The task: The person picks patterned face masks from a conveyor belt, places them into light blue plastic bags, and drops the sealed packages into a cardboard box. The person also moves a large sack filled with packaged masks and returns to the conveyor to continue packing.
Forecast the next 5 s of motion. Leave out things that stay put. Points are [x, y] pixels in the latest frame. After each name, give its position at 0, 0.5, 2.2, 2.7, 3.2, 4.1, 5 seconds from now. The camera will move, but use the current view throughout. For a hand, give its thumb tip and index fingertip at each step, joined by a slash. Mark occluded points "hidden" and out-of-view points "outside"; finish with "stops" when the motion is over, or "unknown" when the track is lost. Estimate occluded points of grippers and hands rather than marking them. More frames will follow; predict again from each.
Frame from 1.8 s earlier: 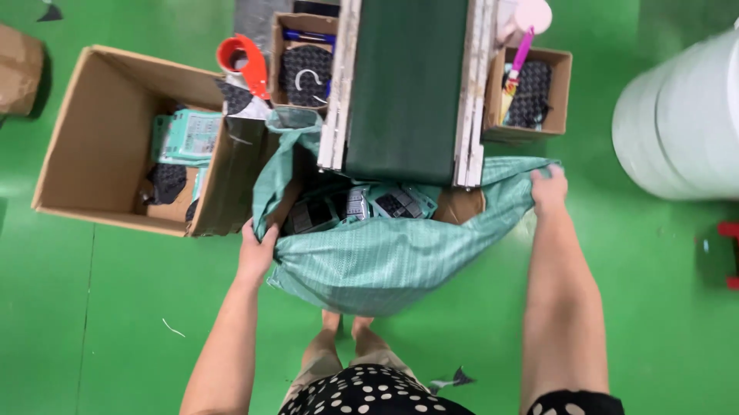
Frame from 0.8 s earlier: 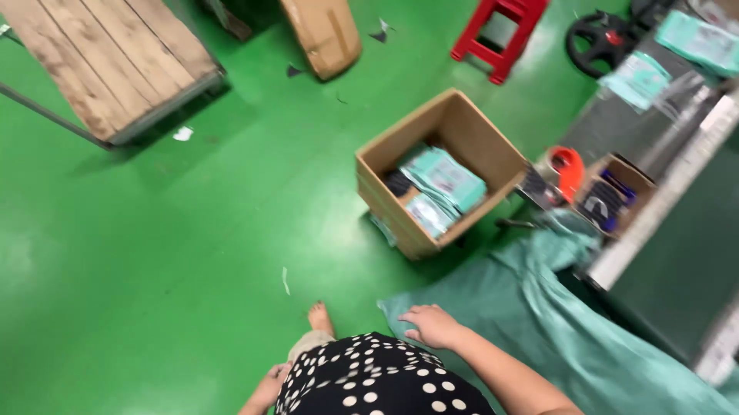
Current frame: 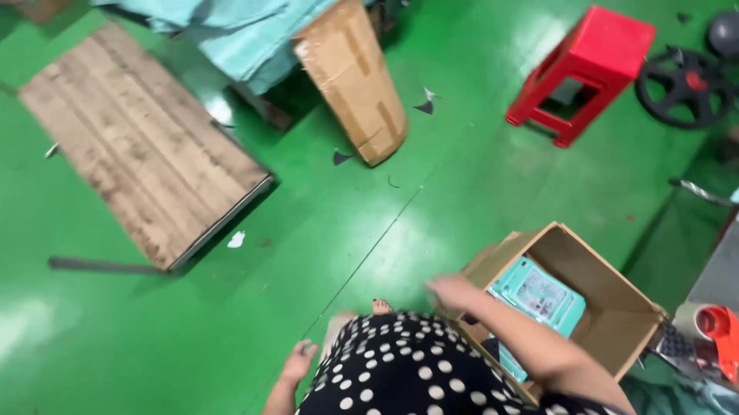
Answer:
stack of black patterned masks: hidden hidden outside outside outside outside [695, 267]
right hand: [433, 300]/[433, 296] [420, 220]/[423, 211] [689, 238]/[689, 238] outside outside [692, 257]/[721, 304] [630, 275]/[649, 277]

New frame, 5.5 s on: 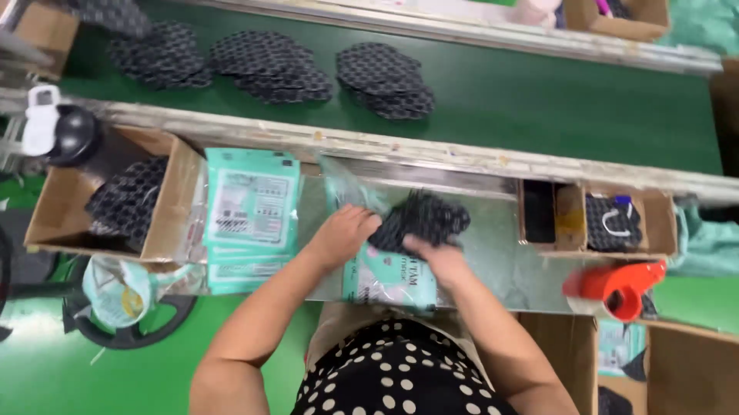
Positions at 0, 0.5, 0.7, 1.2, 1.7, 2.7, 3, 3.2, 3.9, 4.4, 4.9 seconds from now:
stack of black patterned masks: [421, 224] [429, 233] [424, 246] [400, 245] [384, 267] [465, 205] [645, 122] stops
stack of black patterned masks: [385, 80] [385, 80] [385, 80] [385, 80] [385, 80] [385, 80] [443, 95] [473, 177] [411, 268] [400, 244] [416, 264]
light blue plastic mask bag: [350, 198] [378, 214] [358, 228] [391, 262] [386, 266] [465, 208] [642, 117] stops
left hand: [362, 240]/[374, 226] [370, 249]/[381, 238] [372, 263]/[382, 253] [377, 229]/[378, 232] [369, 252]/[367, 244] [399, 159]/[401, 136] [440, 136]/[443, 96] [454, 197]/[471, 180] [380, 255]/[383, 230] [386, 269]/[379, 226] [349, 243]/[357, 224]
right hand: [410, 243]/[410, 247] [409, 254]/[408, 245] [402, 258]/[407, 238] [403, 265]/[397, 260] [380, 264]/[384, 231] [458, 237]/[452, 238] [454, 256]/[449, 246] [472, 244]/[521, 227] [409, 268]/[407, 244] [407, 273]/[428, 211] [420, 260]/[411, 244]

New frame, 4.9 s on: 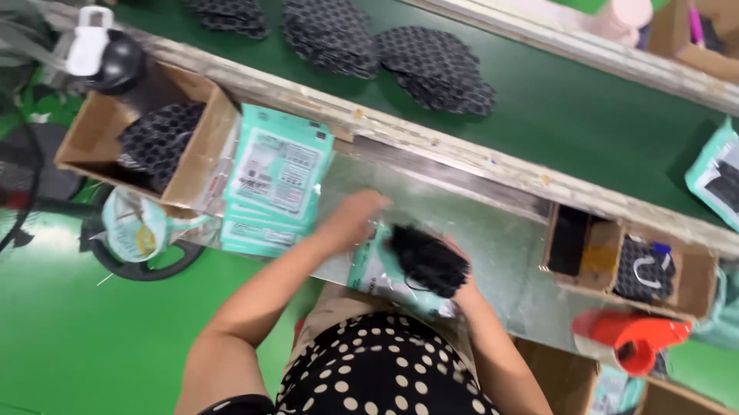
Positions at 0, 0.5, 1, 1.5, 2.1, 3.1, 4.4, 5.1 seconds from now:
stack of black patterned masks: [430, 261] [442, 253] [465, 244] [445, 247] [477, 254] outside stops
stack of black patterned masks: [436, 70] [436, 70] [436, 70] [436, 70] [436, 70] [507, 152] [436, 261] [444, 231]
light blue plastic mask bag: [278, 167] [294, 176] [412, 205] [494, 246] [485, 251] outside stops
light blue plastic mask bag: hidden hidden [289, 169] [289, 169] [289, 169] [289, 169] [276, 202] [364, 211]
left hand: [370, 220]/[384, 204] [313, 154]/[303, 147] [394, 254]/[409, 250] [413, 222]/[414, 218] [423, 239]/[421, 233] [470, 181]/[488, 175] [287, 171]/[275, 164] [384, 254]/[397, 253]
right hand: [431, 259]/[426, 241] [442, 274]/[451, 246] [419, 251]/[423, 240] [423, 258]/[417, 250] [417, 248]/[415, 245] [500, 256]/[541, 242] [432, 266]/[428, 250] [406, 249]/[405, 237]

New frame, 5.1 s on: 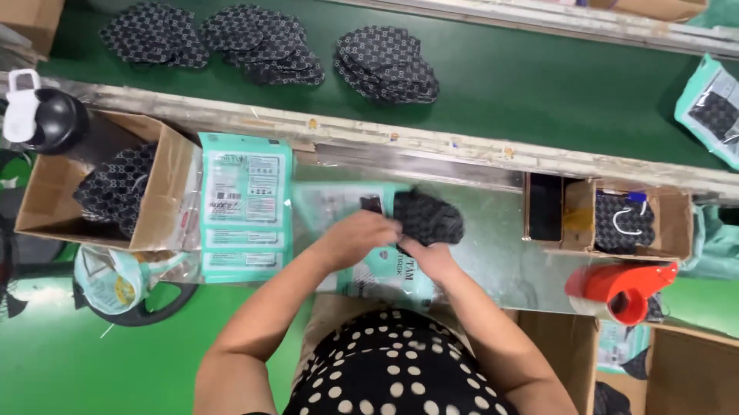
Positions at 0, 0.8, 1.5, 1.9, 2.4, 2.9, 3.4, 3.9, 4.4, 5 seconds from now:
stack of black patterned masks: [427, 218] [386, 251] [401, 266] [578, 167] [603, 94] stops
stack of black patterned masks: [386, 65] [386, 65] [386, 65] [421, 66] [478, 213] [389, 249] [404, 254] [411, 231] [409, 237] [377, 267]
light blue plastic mask bag: [346, 210] [391, 249] [400, 264] [572, 161] [613, 95] stops
light blue plastic mask bag: [246, 184] [246, 184] [246, 184] [246, 184] [246, 184] [246, 184] [242, 215] [336, 199] [377, 250] [382, 259]
left hand: [377, 250]/[389, 247] [388, 230]/[382, 222] [396, 240]/[393, 232] [429, 123]/[427, 83] [426, 219]/[449, 198] [369, 243]/[372, 210] [255, 174]/[244, 165] [344, 232]/[354, 222] [370, 225]/[368, 217] [383, 245]/[375, 235]
right hand: [398, 242]/[396, 230] [405, 243]/[408, 221] [406, 253]/[413, 251] [497, 228]/[493, 219] [461, 226]/[474, 194] [394, 254]/[396, 230] [412, 269]/[405, 252] [396, 247]/[397, 234] [405, 248]/[403, 240] [402, 246]/[406, 233]

